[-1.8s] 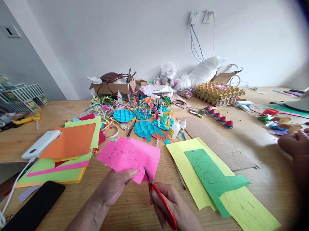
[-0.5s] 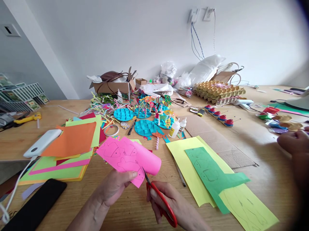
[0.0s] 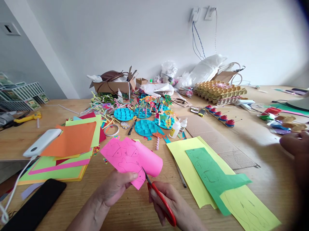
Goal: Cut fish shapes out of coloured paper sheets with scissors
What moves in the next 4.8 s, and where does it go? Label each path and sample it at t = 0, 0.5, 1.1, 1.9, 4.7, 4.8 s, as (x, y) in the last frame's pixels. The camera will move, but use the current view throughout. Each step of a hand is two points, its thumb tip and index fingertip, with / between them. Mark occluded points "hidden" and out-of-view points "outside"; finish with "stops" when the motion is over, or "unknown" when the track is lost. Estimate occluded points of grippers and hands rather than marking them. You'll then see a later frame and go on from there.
pink paper with fish drawings: (129, 160) (131, 161) (133, 162) (135, 163) (131, 169) (131, 169)
left hand: (139, 173)/(139, 164) (140, 175)/(144, 166) (142, 178)/(146, 166) (144, 178)/(149, 168) (142, 171)/(138, 160) (141, 171)/(133, 156)
right hand: (150, 185)/(153, 204) (149, 184)/(151, 201) (149, 183)/(150, 201) (150, 182)/(151, 201) (152, 177)/(140, 190) (152, 177)/(140, 191)

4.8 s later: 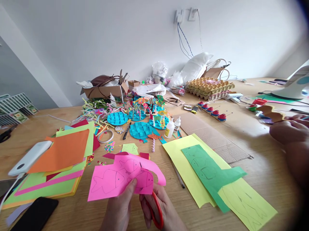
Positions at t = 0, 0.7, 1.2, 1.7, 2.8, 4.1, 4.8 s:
red-handled scissors: (154, 200) (158, 202) (157, 204) (155, 200) (152, 197) (165, 201) (164, 200)
pink paper with fish drawings: (126, 176) (125, 177) (125, 177) (125, 176) (128, 178) (140, 186) (134, 187)
left hand: (135, 178)/(127, 163) (136, 179)/(132, 164) (131, 176)/(125, 160) (131, 175)/(125, 159) (132, 177)/(133, 164) (148, 187)/(152, 174) (142, 192)/(147, 176)
right hand: (146, 184)/(136, 200) (149, 184)/(137, 204) (147, 186)/(140, 208) (149, 190)/(148, 217) (147, 187)/(144, 206) (161, 194)/(156, 214) (162, 192)/(156, 215)

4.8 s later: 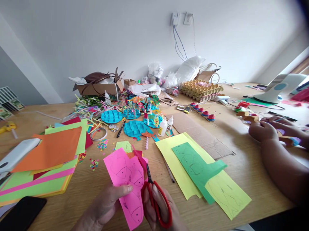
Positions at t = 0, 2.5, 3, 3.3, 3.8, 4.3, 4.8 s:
red-handled scissors: (154, 192) (151, 191) (149, 186) (147, 190) (147, 189) (148, 189) (162, 171)
pink paper with fish drawings: (127, 182) (128, 190) (128, 190) (128, 190) (128, 190) (132, 187) (123, 165)
large pink paper offcut: (139, 158) (48, 154) (51, 153) stops
left hand: (133, 186)/(139, 171) (56, 143)/(54, 140) (116, 173)/(119, 161) (120, 174)/(119, 168) (119, 170)/(120, 166) (120, 167)/(117, 169) (112, 167)/(118, 157)
right hand: (152, 185)/(146, 206) (147, 190)/(152, 201) (146, 196)/(145, 192) (145, 196)/(145, 195) (145, 195)/(145, 195) (145, 194)/(147, 194) (152, 174)/(153, 171)

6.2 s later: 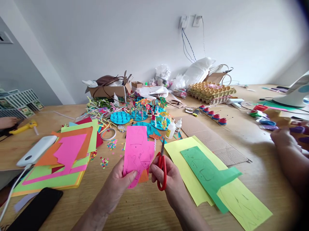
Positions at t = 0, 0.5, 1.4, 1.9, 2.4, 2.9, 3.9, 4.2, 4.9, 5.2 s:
red-handled scissors: (162, 165) (152, 190) (150, 188) (150, 188) (150, 190) (150, 189) (150, 189) (152, 189) (155, 190) (156, 190)
pink paper with fish drawings: (138, 154) (135, 149) (138, 156) (138, 159) (138, 160) (140, 161) (142, 163) (144, 165) (148, 165) (147, 167)
left hand: (138, 169)/(138, 152) (136, 164)/(134, 144) (139, 168)/(142, 154) (140, 172)/(142, 150) (139, 168)/(141, 150) (141, 168)/(142, 150) (142, 168)/(143, 151) (144, 169)/(145, 154) (147, 169)/(148, 153) (148, 171)/(150, 155)
right hand: (151, 165)/(154, 169) (147, 189)/(153, 206) (145, 186)/(151, 200) (144, 186)/(151, 202) (145, 187)/(151, 204) (145, 187)/(150, 203) (146, 186)/(147, 203) (146, 186)/(144, 201) (149, 184)/(143, 201) (149, 183)/(147, 203)

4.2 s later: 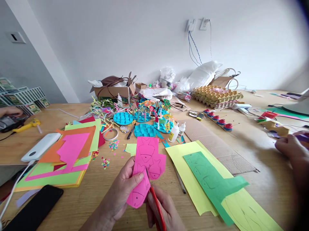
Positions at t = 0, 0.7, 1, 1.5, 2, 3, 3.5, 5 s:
red-handled scissors: (153, 194) (157, 195) (157, 195) (157, 195) (168, 205) (168, 207) (168, 209) (181, 183)
pink paper with fish drawings: (146, 168) (150, 168) (149, 170) (148, 172) (143, 168) (148, 179) (150, 179) (153, 180)
left hand: (146, 173)/(147, 157) (150, 173)/(151, 156) (150, 175)/(152, 158) (149, 176)/(152, 158) (142, 176)/(149, 158) (147, 191)/(158, 178) (148, 191)/(158, 181) (151, 183)/(158, 173)
right hand: (148, 190)/(145, 205) (151, 188)/(144, 206) (151, 188)/(147, 208) (151, 190)/(148, 209) (162, 204)/(168, 225) (161, 202)/(170, 222) (162, 206)/(168, 228) (168, 183)/(168, 172)

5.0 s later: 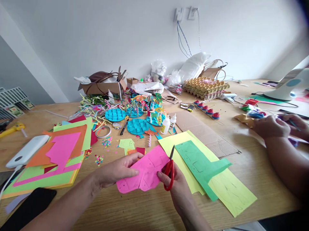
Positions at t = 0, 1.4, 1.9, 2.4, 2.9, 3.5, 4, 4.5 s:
red-handled scissors: (170, 169) (161, 189) (149, 188) (152, 189) (151, 186) (152, 185) (167, 184) (167, 183)
pink paper with fish drawings: (144, 170) (139, 157) (140, 160) (146, 166) (145, 164) (145, 165) (143, 167) (147, 171)
small pink paper fish piece: hidden hidden hidden hidden hidden hidden (123, 164) (116, 164)
left hand: (141, 173)/(149, 163) (133, 159)/(135, 158) (135, 161)/(137, 161) (139, 165)/(141, 165) (141, 165)/(142, 163) (141, 168)/(141, 170) (131, 165)/(133, 164) (125, 167)/(129, 164)
right hand: (158, 171)/(159, 162) (158, 188)/(158, 198) (144, 183)/(144, 199) (146, 178)/(145, 195) (148, 178)/(144, 193) (149, 178)/(148, 193) (160, 179)/(160, 187) (158, 181)/(157, 171)

